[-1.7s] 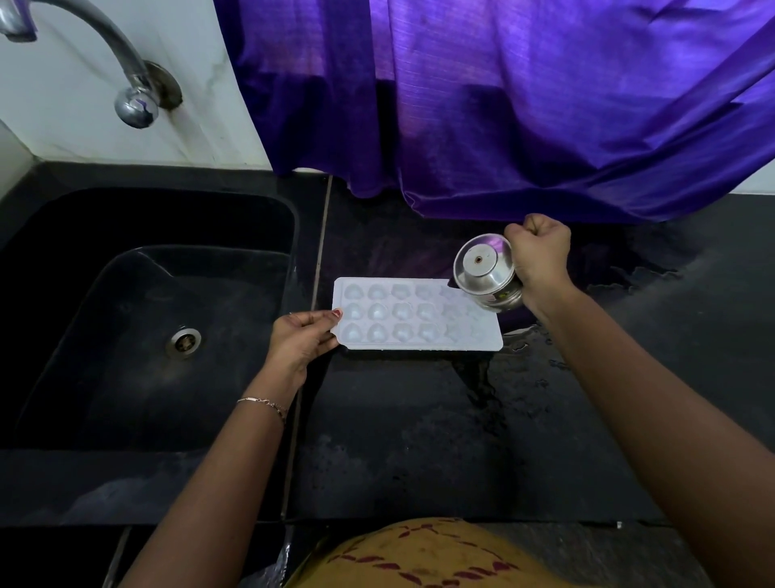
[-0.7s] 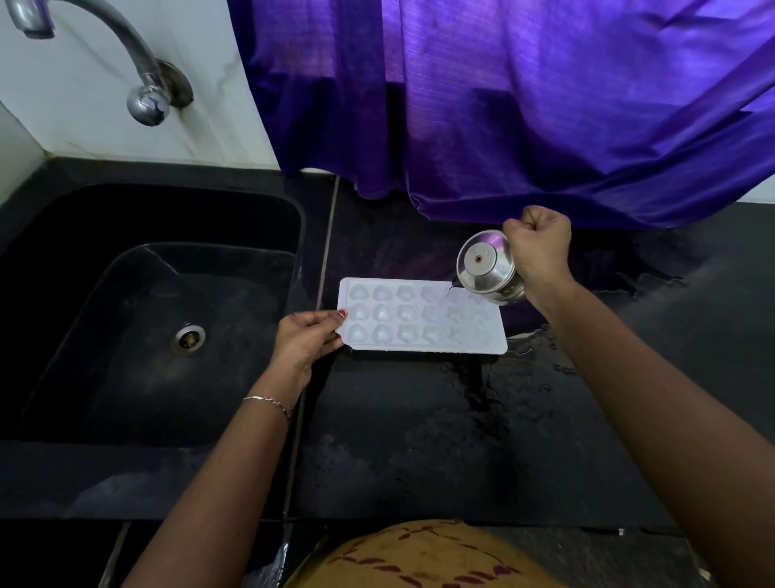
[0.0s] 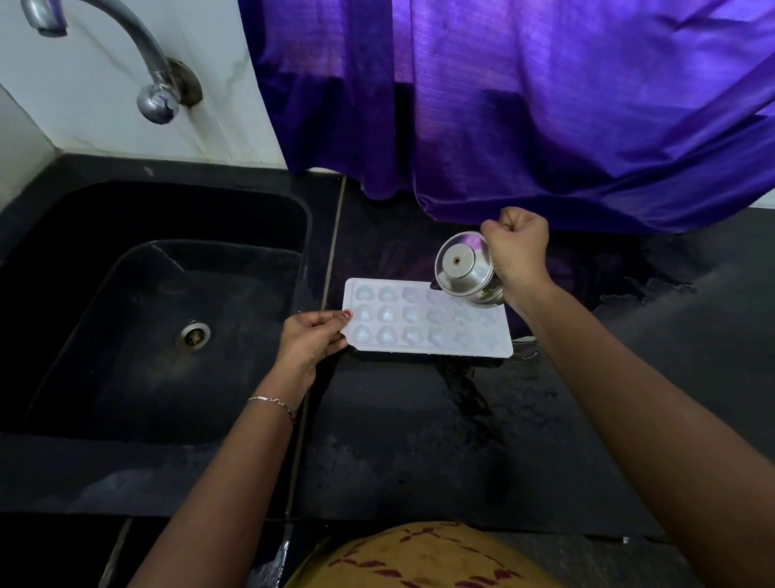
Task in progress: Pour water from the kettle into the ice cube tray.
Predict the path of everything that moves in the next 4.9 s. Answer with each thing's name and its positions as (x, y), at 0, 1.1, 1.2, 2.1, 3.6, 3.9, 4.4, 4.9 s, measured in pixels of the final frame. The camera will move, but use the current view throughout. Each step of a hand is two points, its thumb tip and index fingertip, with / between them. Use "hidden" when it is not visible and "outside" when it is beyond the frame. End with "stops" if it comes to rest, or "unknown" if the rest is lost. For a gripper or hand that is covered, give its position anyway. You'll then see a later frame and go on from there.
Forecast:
small steel kettle: (470, 269) (463, 263) (458, 262) (440, 258) (405, 256) (408, 257) (439, 267) (538, 306)
right hand: (486, 232)/(510, 235) (482, 226)/(506, 228) (474, 224)/(497, 227) (452, 218)/(473, 221) (414, 215)/(432, 221) (418, 214)/(435, 220) (463, 232)/(488, 237) (571, 279)/(599, 290)

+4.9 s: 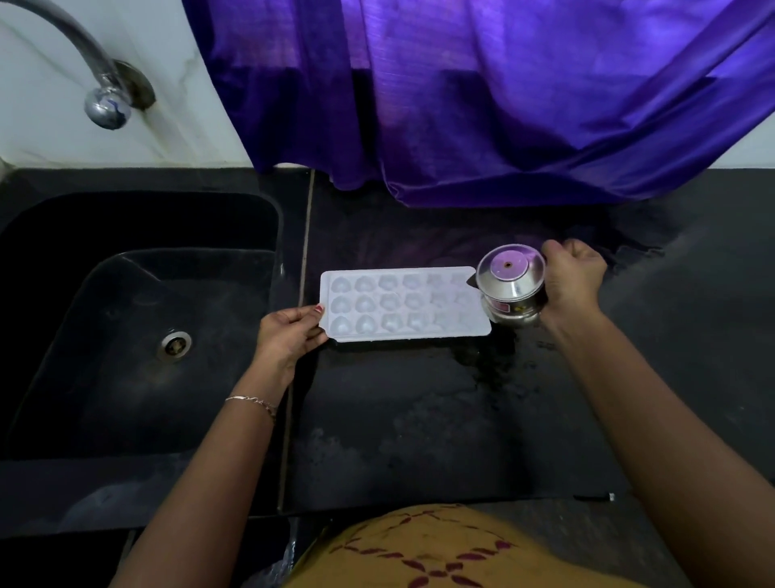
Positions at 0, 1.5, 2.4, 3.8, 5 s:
small steel kettle: (511, 282) (527, 282) (525, 284) (503, 273) (471, 272)
right hand: (541, 252)/(567, 260) (551, 248)/(573, 258) (555, 250)/(577, 257) (521, 235)/(545, 245) (486, 233)/(510, 242)

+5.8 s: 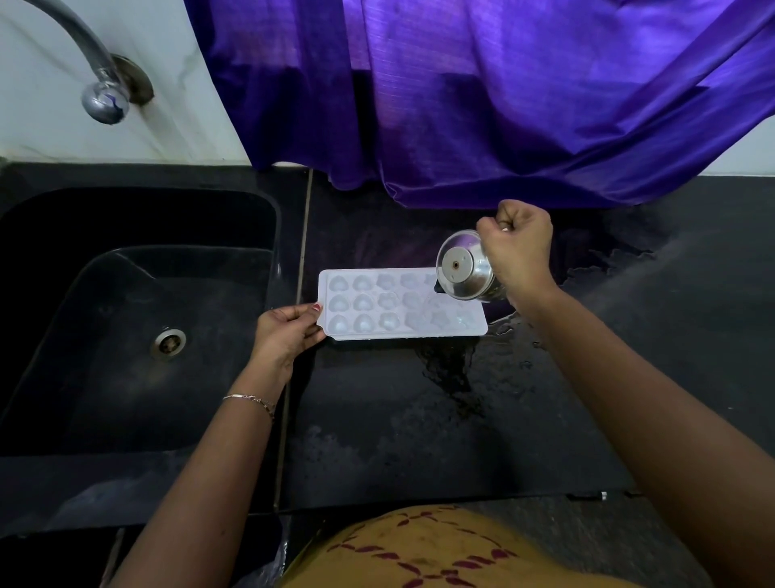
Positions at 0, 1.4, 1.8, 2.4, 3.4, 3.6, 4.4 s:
small steel kettle: (469, 265) (436, 259) (436, 260) (408, 261) (407, 254) (406, 256) (372, 258)
right hand: (486, 225)/(506, 234) (451, 215)/(474, 223) (453, 218)/(478, 224) (419, 217)/(442, 223) (418, 208)/(438, 214) (421, 212)/(444, 214) (378, 210)/(398, 218)

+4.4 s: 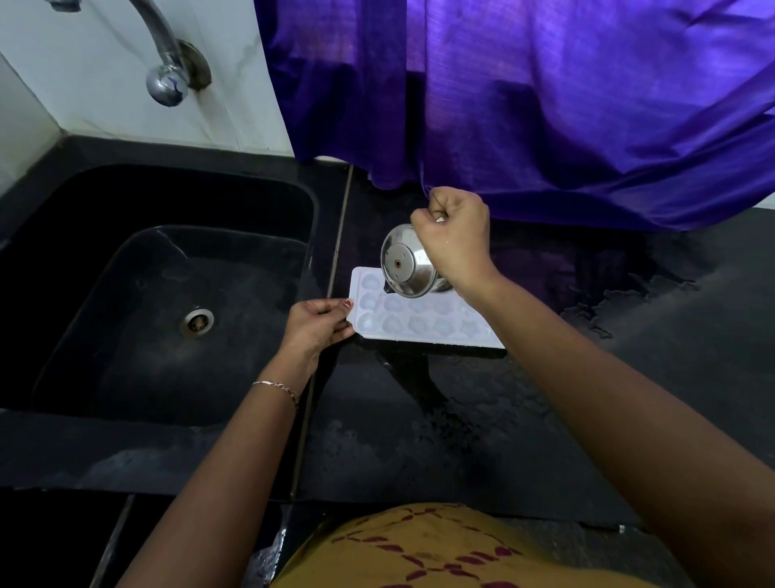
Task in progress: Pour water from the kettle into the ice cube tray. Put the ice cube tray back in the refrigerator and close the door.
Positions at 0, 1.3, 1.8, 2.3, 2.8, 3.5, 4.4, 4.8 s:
white ice cube tray: (430, 309) (430, 309) (430, 309) (432, 309) (433, 308) (431, 308) (426, 311) (374, 318)
small steel kettle: (413, 261) (465, 263) (557, 265) (560, 262) (560, 266) stops
left hand: (351, 302)/(355, 306) (350, 305)/(355, 308) (349, 306)/(352, 309) (350, 304)/(355, 304) (352, 303)/(356, 302) (350, 304)/(352, 306) (344, 313)/(346, 306) (279, 346)/(282, 338)
right hand: (423, 213)/(445, 223) (493, 224)/(506, 235) (621, 245)/(616, 260) (612, 247)/(605, 256) (601, 252)/(595, 255) (598, 300)/(597, 298) (505, 331)/(501, 311) (462, 317)/(455, 295)

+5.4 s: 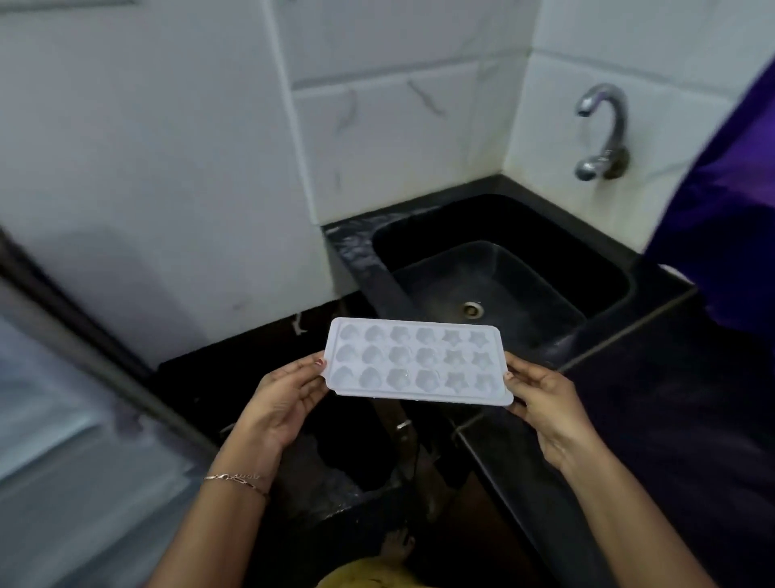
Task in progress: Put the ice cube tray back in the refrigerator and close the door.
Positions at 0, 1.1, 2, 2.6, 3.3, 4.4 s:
white ice cube tray: (415, 360) outside outside hidden hidden hidden
left hand: (326, 363)/(333, 357) outside outside unknown
right hand: (502, 376)/(497, 355) (34, 572)/(14, 557) outside outside outside outside

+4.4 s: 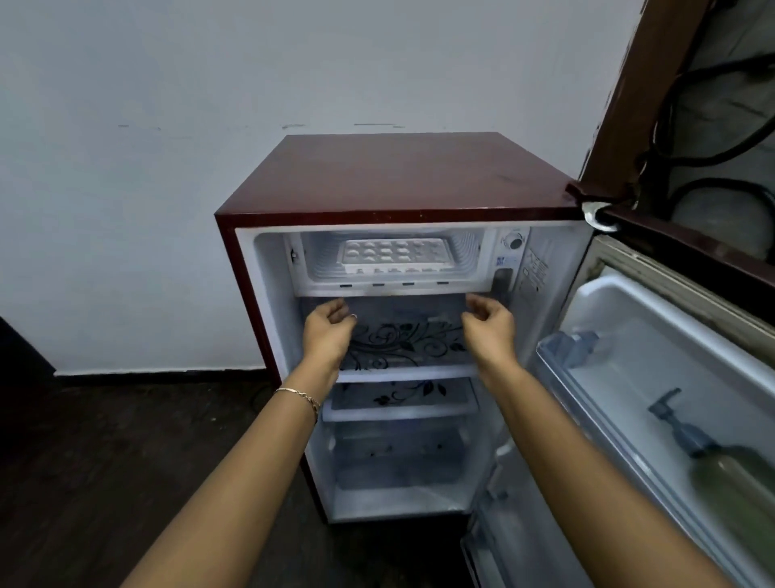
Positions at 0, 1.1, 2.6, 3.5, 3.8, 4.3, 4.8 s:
maroon refrigerator door: (654, 424) outside outside (385, 483) (390, 416) (398, 374) (396, 397)
left hand: (352, 321)/(342, 305) outside outside (205, 354)/(174, 264) (241, 319)/(183, 227) (256, 294)/(192, 211) (256, 294)/(192, 214)

